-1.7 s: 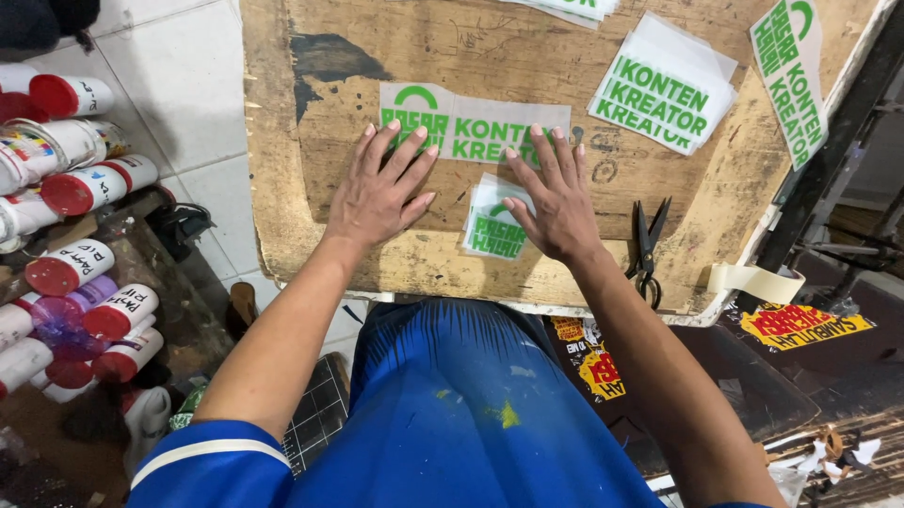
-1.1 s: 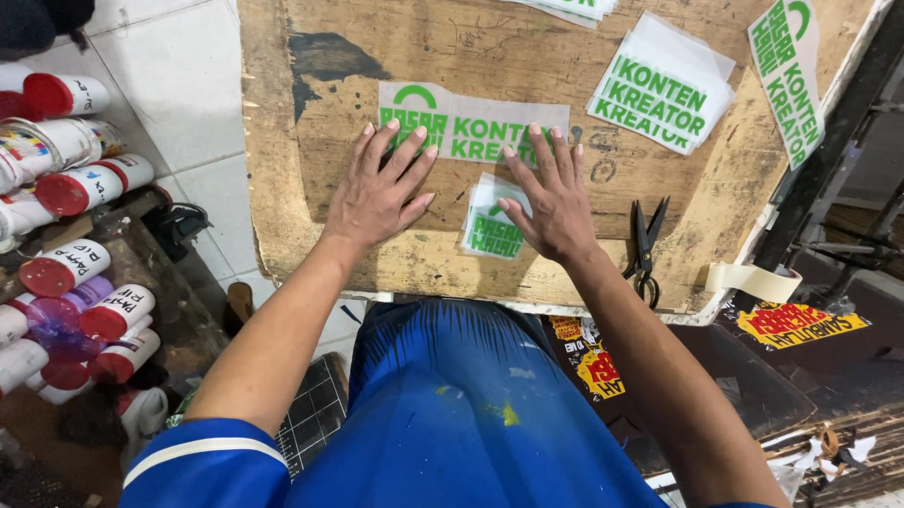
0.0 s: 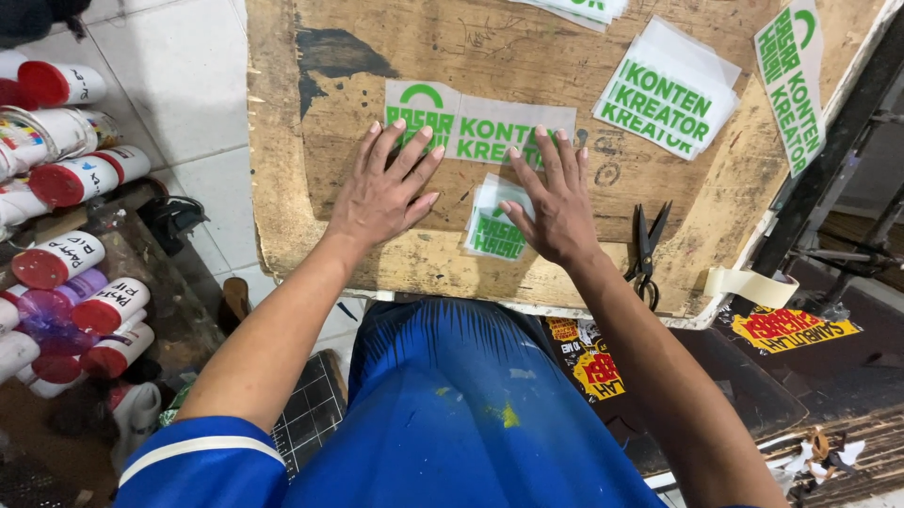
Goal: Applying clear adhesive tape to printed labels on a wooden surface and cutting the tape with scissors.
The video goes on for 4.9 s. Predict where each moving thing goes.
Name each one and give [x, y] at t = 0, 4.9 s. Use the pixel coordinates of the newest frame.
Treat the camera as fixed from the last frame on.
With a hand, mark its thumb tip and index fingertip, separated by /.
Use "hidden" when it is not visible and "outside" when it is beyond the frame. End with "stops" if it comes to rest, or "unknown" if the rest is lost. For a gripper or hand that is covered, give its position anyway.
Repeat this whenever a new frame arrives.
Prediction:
green Pasar Halal logo label: [420, 119] [420, 140]

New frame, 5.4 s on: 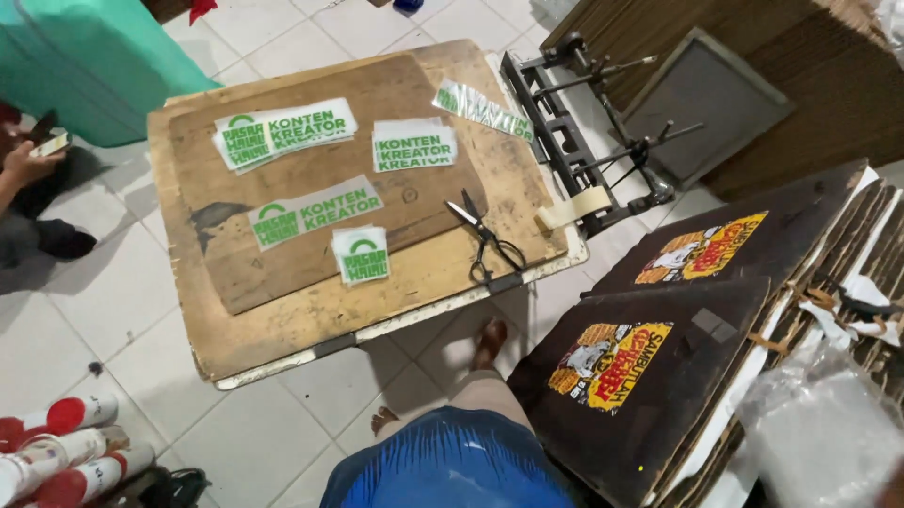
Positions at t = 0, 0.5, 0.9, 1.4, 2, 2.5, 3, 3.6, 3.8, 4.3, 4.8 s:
black scissors: [484, 237] [492, 223] [494, 225] [578, 276] [608, 276] [592, 277] [565, 250] [549, 251] stops
left hand: outside outside [527, 57]/[502, 47] [575, 210]/[541, 190] [540, 230]/[532, 222] [535, 225]/[522, 224] [526, 229]/[521, 230] stops

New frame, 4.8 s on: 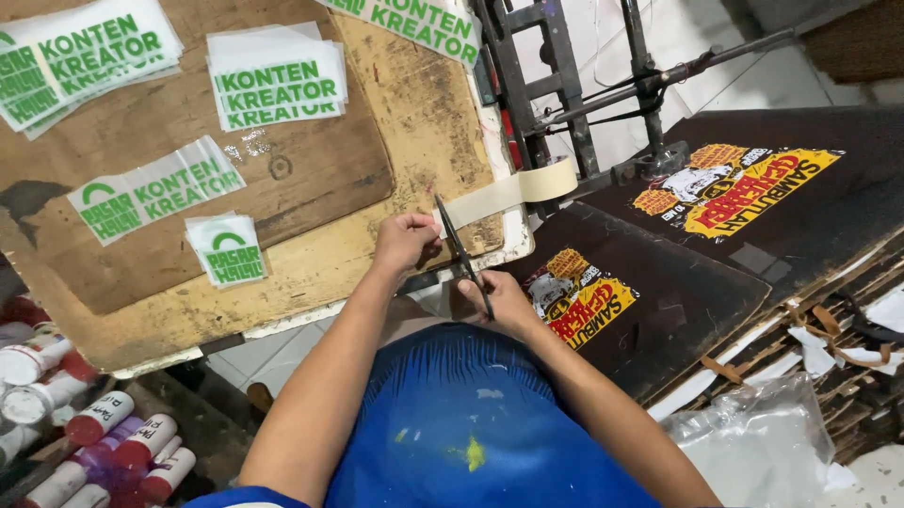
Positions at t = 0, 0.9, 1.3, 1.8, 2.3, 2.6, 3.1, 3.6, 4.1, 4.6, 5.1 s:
black scissors: [460, 254] [389, 203] stops
small masking tape piece: [436, 226] [203, 317] [142, 300] [141, 212] [80, 204] [86, 203] [98, 202] [98, 201] [59, 202] [70, 192] [78, 204]
green Konten Kreator label: [186, 176] [186, 176] [186, 176] [186, 176] [172, 176] [172, 177] [173, 177] [164, 178] [133, 179] stops
left hand: [438, 229]/[434, 224] [176, 328]/[194, 320] [93, 315]/[116, 310] [56, 253]/[61, 234] [68, 246]/[59, 228] [72, 248]/[68, 232] [83, 248]/[78, 230] [87, 250]/[86, 229] [78, 251]/[79, 231] [72, 250]/[74, 231] [70, 249]/[72, 224]
right hand: [454, 282]/[474, 303] [225, 299]/[221, 277] [146, 297]/[144, 289] [125, 218]/[121, 210] [107, 211]/[67, 211] [115, 209]/[73, 208] [127, 207]/[87, 205] [129, 207]/[88, 206] [80, 211]/[54, 205] [98, 206]/[71, 196] [63, 191]/[71, 195]

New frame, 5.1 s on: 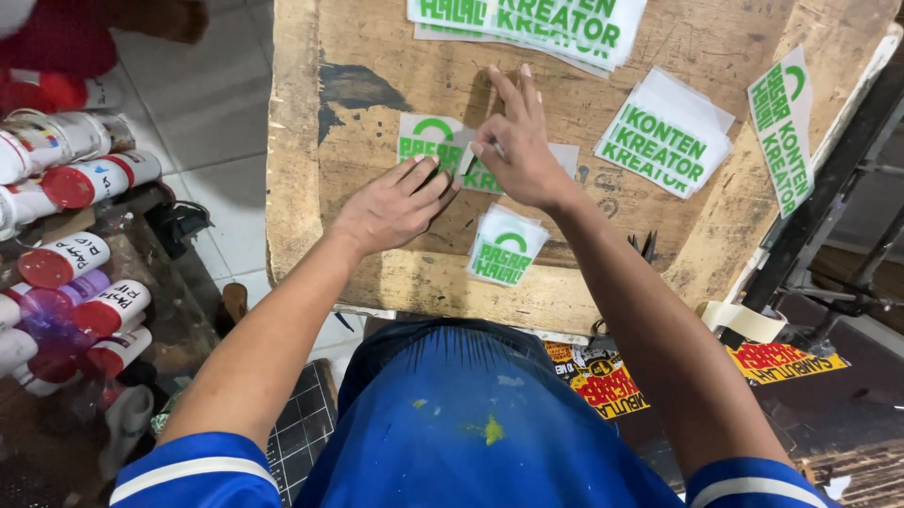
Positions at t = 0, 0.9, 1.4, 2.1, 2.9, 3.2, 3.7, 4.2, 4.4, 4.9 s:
small masking tape piece: [465, 161] [463, 164] [463, 160] [462, 154] [464, 163] [460, 175] [460, 175] [460, 175] [460, 175] [444, 110]
green Pasar Halal logo label: [429, 145] [429, 146] [429, 145] [429, 145] [432, 148] [428, 158] [428, 158] [428, 158] [428, 158] [403, 97]
green Konten Kreator label: [521, 165] [521, 165] [521, 165] [521, 165] [521, 165] [510, 186] [513, 182] [518, 185] [519, 183] [512, 107]
left hand: [431, 201]/[456, 182] [423, 210]/[445, 198] [426, 203]/[451, 185] [427, 199]/[452, 186] [447, 213]/[458, 198] [410, 251]/[418, 222] [377, 220]/[346, 178] stops
right hand: [473, 147]/[482, 157] [469, 148]/[481, 159] [467, 147]/[479, 159] [455, 156]/[478, 138] [469, 138]/[487, 125] [516, 195]/[537, 143] [525, 216]/[542, 170] [528, 219]/[557, 171] [539, 211]/[554, 177] [542, 131]/[559, 91]

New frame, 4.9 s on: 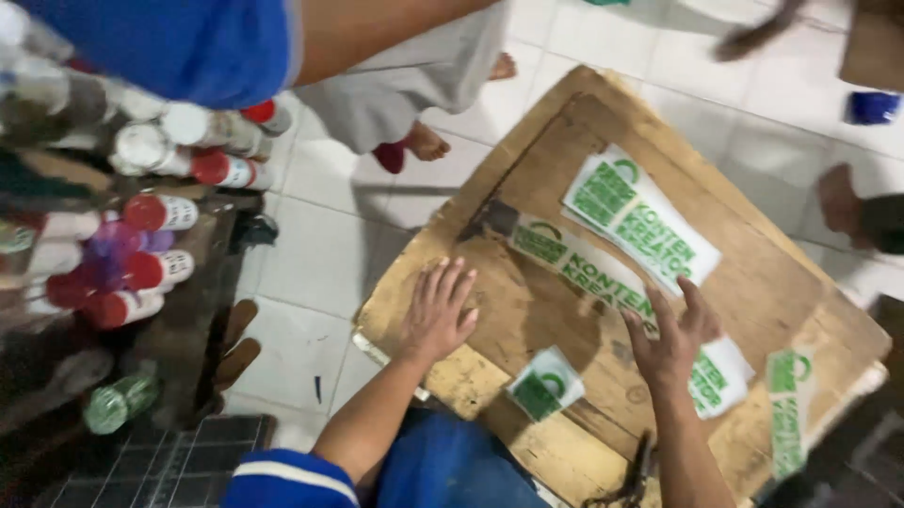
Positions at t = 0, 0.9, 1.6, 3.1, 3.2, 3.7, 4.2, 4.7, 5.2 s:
small masking tape piece: [561, 261] [617, 208] stops
green Pasar Halal logo label: [537, 240] [599, 186] stops
green Konten Kreator label: [607, 282] [658, 241] stops
green Pasar Halal logo label: [545, 385] [545, 385] [545, 385] [545, 385] [545, 385] [545, 385] [545, 383] [545, 372] [529, 274]
green Konten Kreator label: [716, 375] [716, 375] [716, 375] [716, 375] [716, 375] [698, 359] [697, 354] [765, 429] [624, 324]
left hand: [475, 312]/[473, 271] [473, 309]/[470, 270] [298, 399]/[271, 374] [226, 437]/[209, 447] [254, 435]/[248, 442] [503, 416]/[508, 398] [543, 393]/[558, 367] [537, 380]/[548, 359] [526, 283]/[534, 249]
right hand: [625, 308]/[649, 288] [633, 318]/[664, 295] [522, 481]/[555, 458] outside outside [681, 396]/[711, 386] [708, 374]/[733, 369] [773, 458]/[788, 452] [640, 354]/[655, 341]

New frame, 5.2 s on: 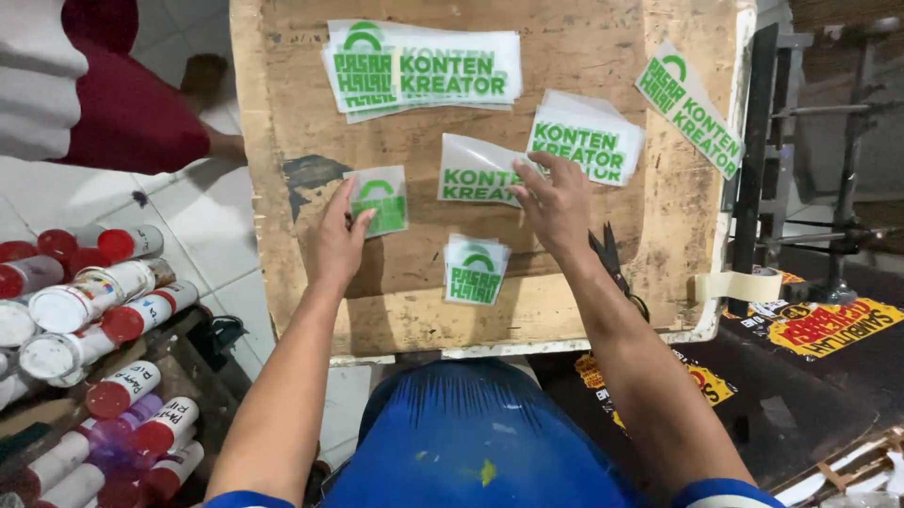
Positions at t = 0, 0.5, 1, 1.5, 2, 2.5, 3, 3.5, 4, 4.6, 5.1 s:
green Konten Kreator label: [484, 172] [466, 196] [456, 191] [454, 193] [455, 191] [455, 191] [455, 191] [453, 191] [453, 191] [453, 191] hidden
left hand: [371, 212]/[352, 178] [406, 267]/[395, 225] [412, 269]/[402, 226] stops
right hand: [513, 186]/[515, 165] [463, 252]/[467, 210] [449, 249]/[457, 205] stops

